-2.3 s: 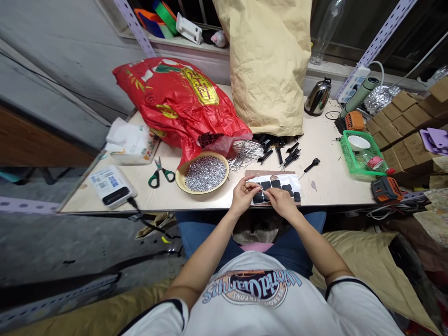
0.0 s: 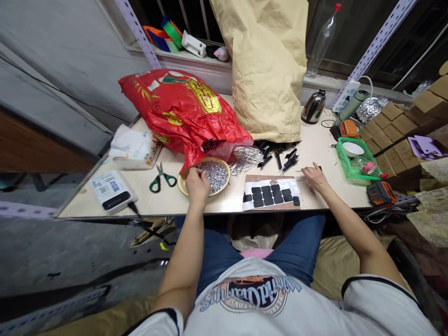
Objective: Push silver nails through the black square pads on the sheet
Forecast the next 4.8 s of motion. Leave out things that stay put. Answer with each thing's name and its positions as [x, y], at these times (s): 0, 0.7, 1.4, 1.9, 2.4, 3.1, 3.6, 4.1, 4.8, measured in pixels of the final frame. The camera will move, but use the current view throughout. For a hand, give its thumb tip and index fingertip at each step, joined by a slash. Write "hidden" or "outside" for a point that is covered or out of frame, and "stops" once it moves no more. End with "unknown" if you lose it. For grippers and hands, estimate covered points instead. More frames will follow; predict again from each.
black plastic stem with metal pin: [310, 170] [266, 183] [266, 188] [281, 194] [281, 192] [257, 223] hidden hidden hidden
black plastic stem with metal pin: [290, 163] [290, 163] [290, 163] [290, 163] [290, 163] [290, 163] [286, 162] [282, 171] [286, 184]
left hand: [208, 172]/[206, 174] [249, 180]/[243, 171] [256, 185]/[248, 172] [255, 185]/[249, 171] [244, 179]/[241, 176] [211, 181]/[209, 180] [205, 172]/[203, 172] [252, 176]/[243, 171] [260, 180]/[253, 173]
right hand: [304, 172]/[296, 175] [256, 184]/[260, 183] [258, 189]/[261, 190] [277, 197]/[275, 200] [274, 197]/[272, 199] [253, 217]/[251, 212] [281, 165]/[274, 168] [268, 168]/[270, 169] [268, 184]/[271, 186]

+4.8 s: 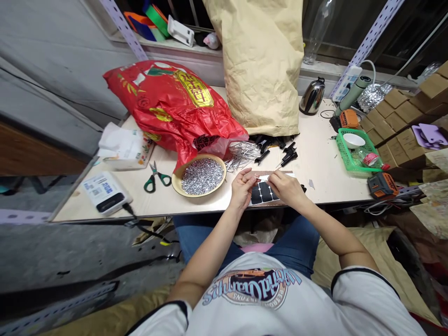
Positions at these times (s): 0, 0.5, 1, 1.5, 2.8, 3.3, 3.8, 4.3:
black plastic stem with metal pin: [283, 181] [282, 188] [275, 202] [271, 207] [270, 204] [270, 204] [270, 204] [284, 191]
left hand: [256, 177]/[250, 169] [261, 184]/[253, 172] [259, 198]/[254, 184] [256, 203]/[252, 189] [259, 202]/[258, 201] [259, 199]/[257, 202] [260, 203]/[258, 201] [256, 196]/[255, 186]
right hand: [266, 180]/[269, 182] [266, 187]/[270, 191] [264, 202]/[267, 204] [260, 207]/[266, 211] [265, 204]/[263, 203] [267, 201]/[265, 202] [265, 203]/[265, 204] [281, 193]/[278, 194]

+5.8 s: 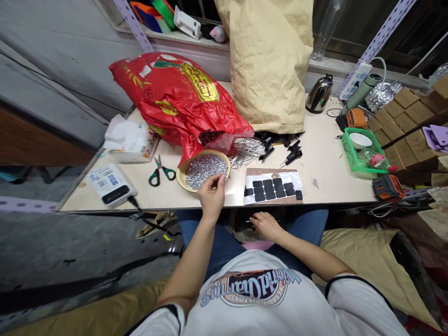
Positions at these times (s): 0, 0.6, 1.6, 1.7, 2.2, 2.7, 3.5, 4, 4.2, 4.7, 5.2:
single black square pad: [249, 192] [247, 192] [247, 190] [243, 188] [239, 184] [236, 176] [246, 169] [248, 177] [247, 177] hidden hidden
black plastic stem with metal pin: [293, 156] [293, 156] [293, 156] [293, 156] [293, 156] [293, 156] [293, 156] [291, 160] [291, 161] [300, 165] [300, 165]
left hand: [225, 177]/[226, 176] [240, 188]/[243, 190] [240, 185]/[241, 188] [240, 183]/[240, 187] [236, 182]/[236, 186] [229, 178]/[231, 180] [244, 173]/[246, 174] [241, 181]/[244, 181] [241, 181]/[244, 181] [238, 170]/[240, 170] [240, 174]/[243, 175]
right hand: [252, 225]/[250, 223] [249, 191]/[247, 189] [246, 196]/[246, 186] [245, 202]/[244, 186] [256, 196]/[250, 184] [247, 199]/[244, 189] [271, 165]/[269, 166] [286, 164]/[283, 161] [287, 164]/[286, 163] [257, 181]/[255, 181] [272, 163]/[265, 161]

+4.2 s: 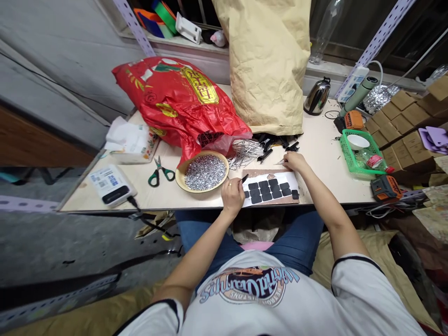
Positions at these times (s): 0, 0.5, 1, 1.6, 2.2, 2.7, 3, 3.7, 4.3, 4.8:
black plastic stem with metal pin: [288, 161] [297, 166] [297, 166] [297, 166] [297, 166] [296, 166] [292, 162] [274, 182] [269, 184] [267, 182]
left hand: [239, 182]/[241, 181] [236, 171]/[238, 171] [238, 175]/[240, 176] [245, 183]/[249, 184] [251, 192]/[250, 182] [211, 172]/[208, 174] [208, 169]/[209, 172] [257, 179]/[254, 179] [255, 176]/[253, 179] [259, 179]/[254, 172]
right hand: [284, 165]/[284, 164] [254, 182]/[253, 181] [269, 164]/[263, 162] [261, 172]/[256, 171] [268, 172]/[267, 164] [303, 173]/[300, 170] [290, 163]/[287, 161] [266, 183]/[266, 185] [263, 185]/[263, 187] [263, 185]/[264, 189]

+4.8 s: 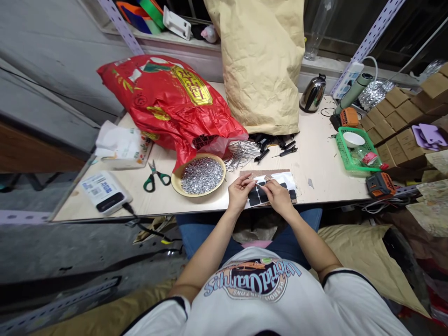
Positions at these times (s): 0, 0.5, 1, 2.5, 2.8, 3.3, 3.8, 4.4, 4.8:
black plastic stem with metal pin: [265, 185] [278, 191] [270, 197] hidden hidden hidden hidden hidden hidden
black plastic stem with metal pin: [288, 152] [288, 152] [288, 152] [288, 155] [287, 157] [248, 178] stops
left hand: [256, 182]/[251, 174] [259, 189]/[255, 176] [246, 183]/[243, 178] [210, 175]/[209, 173] [204, 170]/[207, 171] [233, 167]/[229, 164] [233, 169]/[224, 159] [234, 170]/[229, 162] [239, 172]/[239, 174]
right hand: [261, 186]/[261, 190] [274, 189]/[273, 192] [271, 193]/[268, 196] [278, 157]/[275, 157] [278, 156]/[273, 157] [240, 176]/[243, 177] [240, 177]/[243, 178] [239, 176]/[243, 180] [242, 177]/[248, 180]

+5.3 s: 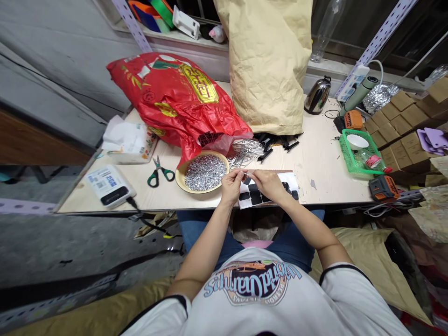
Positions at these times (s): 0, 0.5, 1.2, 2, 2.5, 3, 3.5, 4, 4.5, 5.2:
large tan sack: [269, 63] [269, 63] [269, 63] [269, 63] [269, 63] [274, 41] [276, 22] [270, 43] stops
red printed plastic bag: [180, 99] [180, 99] [180, 99] [180, 99] [180, 99] [180, 99] [180, 99] [180, 99] [182, 93] [177, 90]
black plastic stem with metal pin: [255, 175] [267, 189] [279, 194] [258, 217] hidden hidden hidden hidden hidden hidden
left hand: [244, 171]/[246, 172] [252, 176]/[252, 179] [236, 175]/[239, 173] [219, 171]/[218, 167] [260, 143]/[261, 140] [264, 137]/[265, 131] [267, 73]/[268, 77] [196, 89]/[174, 71] [204, 119]/[189, 103] [202, 131]/[195, 110]
right hand: [248, 175]/[252, 180] [262, 191]/[256, 186] [274, 202]/[268, 197] [255, 218]/[252, 212] [268, 157]/[266, 157] [284, 144]/[282, 134] [298, 76]/[290, 75] [257, 130]/[251, 129] [235, 124]/[229, 127] [239, 125]/[238, 112]

